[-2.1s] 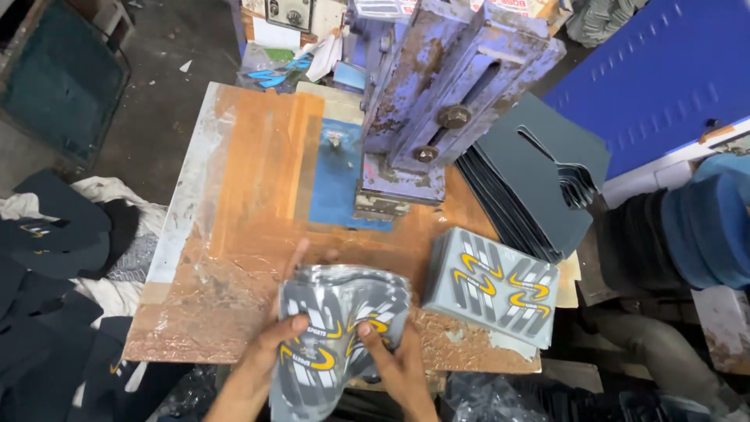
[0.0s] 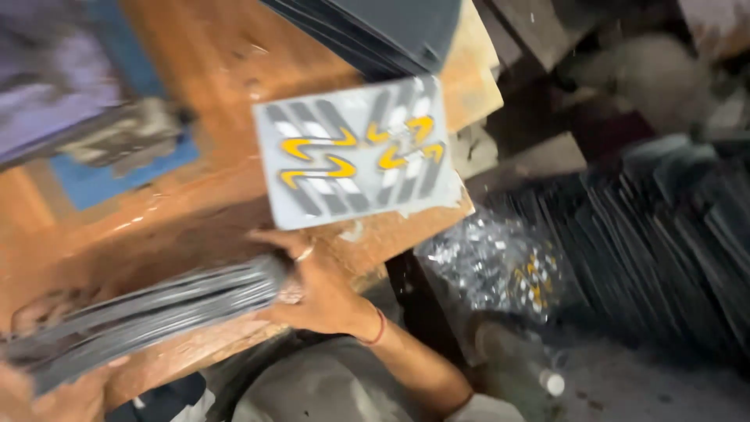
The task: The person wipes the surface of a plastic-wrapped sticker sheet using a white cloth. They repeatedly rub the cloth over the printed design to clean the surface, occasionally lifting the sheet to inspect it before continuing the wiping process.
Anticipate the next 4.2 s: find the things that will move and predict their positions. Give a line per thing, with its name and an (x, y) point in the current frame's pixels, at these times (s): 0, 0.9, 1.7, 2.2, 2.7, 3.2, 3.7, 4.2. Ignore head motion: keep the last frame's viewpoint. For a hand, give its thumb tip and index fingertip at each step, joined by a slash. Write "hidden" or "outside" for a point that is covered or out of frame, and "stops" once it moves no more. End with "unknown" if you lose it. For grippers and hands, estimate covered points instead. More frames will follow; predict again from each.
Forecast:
stack of printed sticker sheets: (146, 316) (366, 179) (382, 133) stops
small white cloth: hidden hidden hidden hidden hidden (343, 311) (363, 297) (358, 340)
wooden drawer: (316, 311) (316, 311) (316, 311) (310, 303) (303, 306) (261, 339) (276, 327) (280, 326)
left hand: (185, 398)/(95, 363) (304, 179)/(272, 138) (200, 277)/(172, 260) (192, 275)/(171, 275) (198, 295)/(180, 292) (224, 340)/(207, 328) (300, 335)/(317, 318) (240, 343)/(235, 334)
right hand: (250, 318)/(249, 245) (429, 171)/(441, 135) (372, 309)/(365, 285) (347, 286)/(354, 272) (333, 282)/(338, 286) (365, 320)/(356, 318) (389, 293)/(383, 291) (391, 316)/(384, 314)

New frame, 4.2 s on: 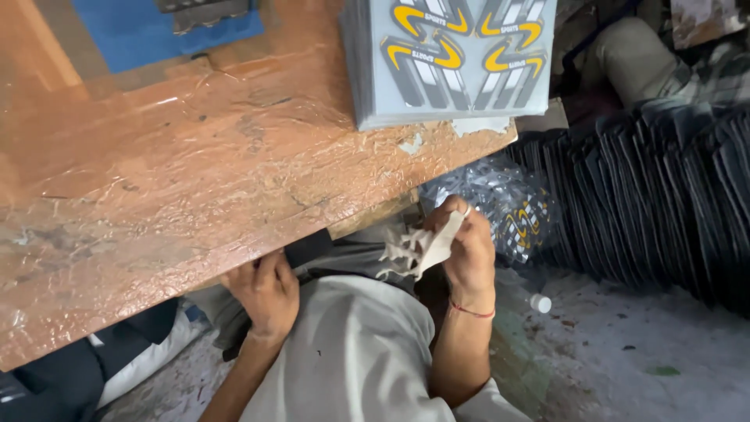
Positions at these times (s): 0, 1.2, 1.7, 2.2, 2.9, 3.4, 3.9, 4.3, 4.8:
small white cloth: (420, 246) (267, 167) (308, 184) (366, 212) (712, 288) (685, 284) (515, 264) (88, 278) (100, 339)
clear plastic bottle with white cap: (519, 295) (519, 295) (519, 295) (519, 295) (519, 295) (510, 289) (327, 390) outside outside
wooden drawer: (311, 244) (336, 200) stops
left hand: (278, 254)/(275, 243) (263, 283)/(233, 263) (319, 198)/(301, 159) (383, 221)/(347, 132) (485, 300)/(524, 266) (488, 295)/(511, 271) (319, 411)/(306, 328) outside outside
right hand: (458, 222)/(447, 223) (288, 221)/(279, 171) (309, 201)/(324, 170) (383, 222)/(388, 194) (702, 284)/(742, 280) (677, 281)/(724, 276) (515, 269)/(532, 233) (117, 286)/(75, 255) (100, 326)/(70, 320)

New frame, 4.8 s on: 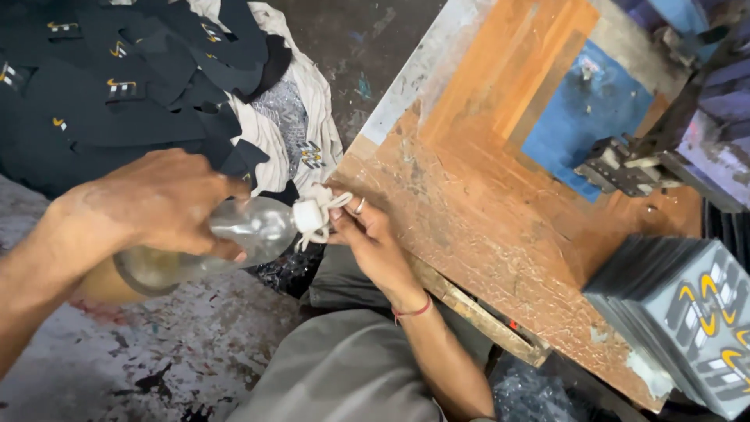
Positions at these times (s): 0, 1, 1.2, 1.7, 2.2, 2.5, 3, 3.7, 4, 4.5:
small white cloth: (319, 215) (301, 243) (299, 245) (299, 247) (300, 247) (301, 247) (309, 245) (311, 251) (312, 252) (301, 251)
clear plastic bottle with white cap: (193, 249) (166, 275) (162, 278) (164, 279) (166, 275) (167, 273) (171, 265) (171, 277) (172, 279) (169, 271)
left hand: (240, 257)/(237, 207) (224, 277)/(223, 229) (222, 279)/(218, 230) (225, 281)/(217, 244) (229, 279)/(224, 232) (231, 278)/(225, 227) (224, 275)/(225, 227) (223, 282)/(220, 242) (227, 281)/(225, 244) (215, 280)/(221, 241)
right hand: (332, 210)/(320, 190) (317, 238)/(298, 226) (315, 240)/(295, 230) (315, 243)/(296, 234) (316, 243)/(297, 235) (318, 242)/(297, 235) (324, 239)/(305, 230) (322, 280)/(304, 232) (320, 268)/(303, 226) (320, 263)/(305, 237)

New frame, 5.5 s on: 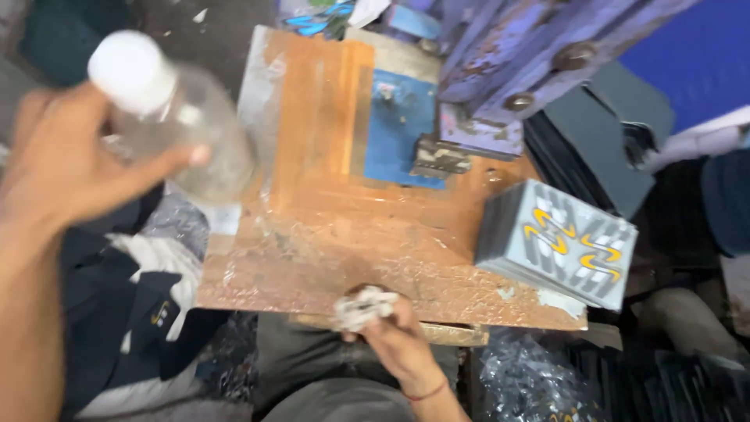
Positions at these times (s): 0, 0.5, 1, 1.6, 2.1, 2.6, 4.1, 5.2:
small white cloth: (364, 308) (441, 322) (621, 371) (652, 292) (616, 351) (591, 245) (635, 285) (669, 344)
clear plastic bottle with white cap: (185, 129) (316, 39) hidden hidden hidden hidden hidden hidden
left hand: (199, 163)/(163, 98) (322, 41)/outside unknown
right hand: (366, 326)/(349, 304) (455, 333)/(439, 313) (618, 375)/(622, 362) (663, 297)/(675, 285) (620, 359)/(624, 340) (598, 259)/(601, 240) (635, 297)/(640, 279) (655, 344)/(661, 332)

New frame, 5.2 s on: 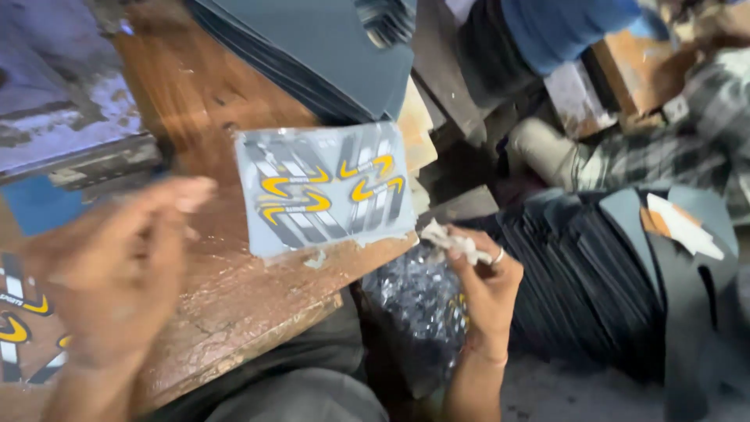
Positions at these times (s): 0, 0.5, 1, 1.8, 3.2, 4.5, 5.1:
small white cloth: (455, 243) (433, 255) (448, 237) (396, 198) (397, 242) (374, 148) (426, 254)
clear printed sticker sheet: (326, 188) (326, 188) (338, 265) (41, 343) stops
clear printed sticker sheet: hidden hidden hidden hidden hidden (328, 185) (320, 210)
left hand: (208, 196)/(217, 169) (301, 188)/(291, 155) (290, 262)/(297, 252) (309, 169)/(275, 103) (309, 150)/(309, 137) (313, 146)/(311, 134) (290, 187)/(291, 174)
right hand: (443, 249)/(446, 233) (424, 259)/(427, 242) (453, 244)/(457, 229) (405, 204)/(408, 187) (398, 259)/(395, 236) (382, 168)/(385, 154) (419, 260)/(420, 244)

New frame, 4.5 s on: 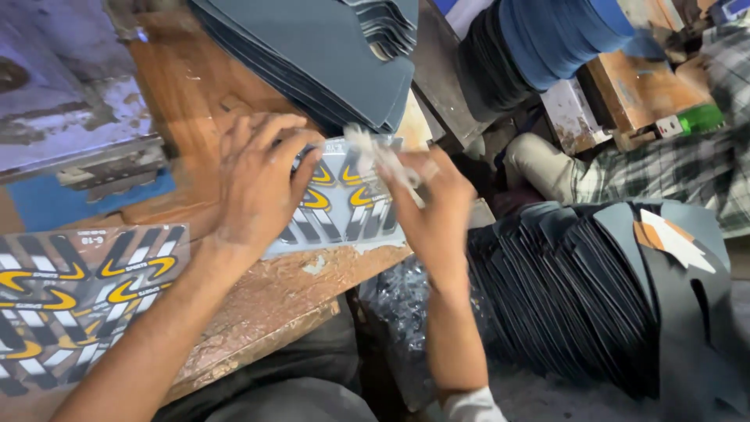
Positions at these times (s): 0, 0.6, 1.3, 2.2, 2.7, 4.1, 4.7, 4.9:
small white cloth: (377, 158) (427, 262) (383, 288) (364, 304) (357, 312) (438, 360) hidden hidden
clear printed sticker sheet: (332, 193) (324, 217) (233, 336) hidden hidden (378, 356) (353, 339) (341, 346)
clear printed sticker sheet: hidden hidden (324, 181) (326, 178) (324, 177) (316, 197) outside hidden
left hand: (318, 155)/(317, 143) (296, 195)/(297, 182) (306, 190)/(293, 174) (304, 190)/(295, 183) (285, 205)/(291, 196) (294, 184)/(267, 137) unknown
right hand: (385, 178)/(388, 164) (419, 268)/(420, 252) (385, 291)/(386, 277) (370, 300)/(368, 288) (362, 317)/(359, 303) (452, 359)/(436, 349) (429, 325)/(417, 309) (425, 332)/(415, 313)

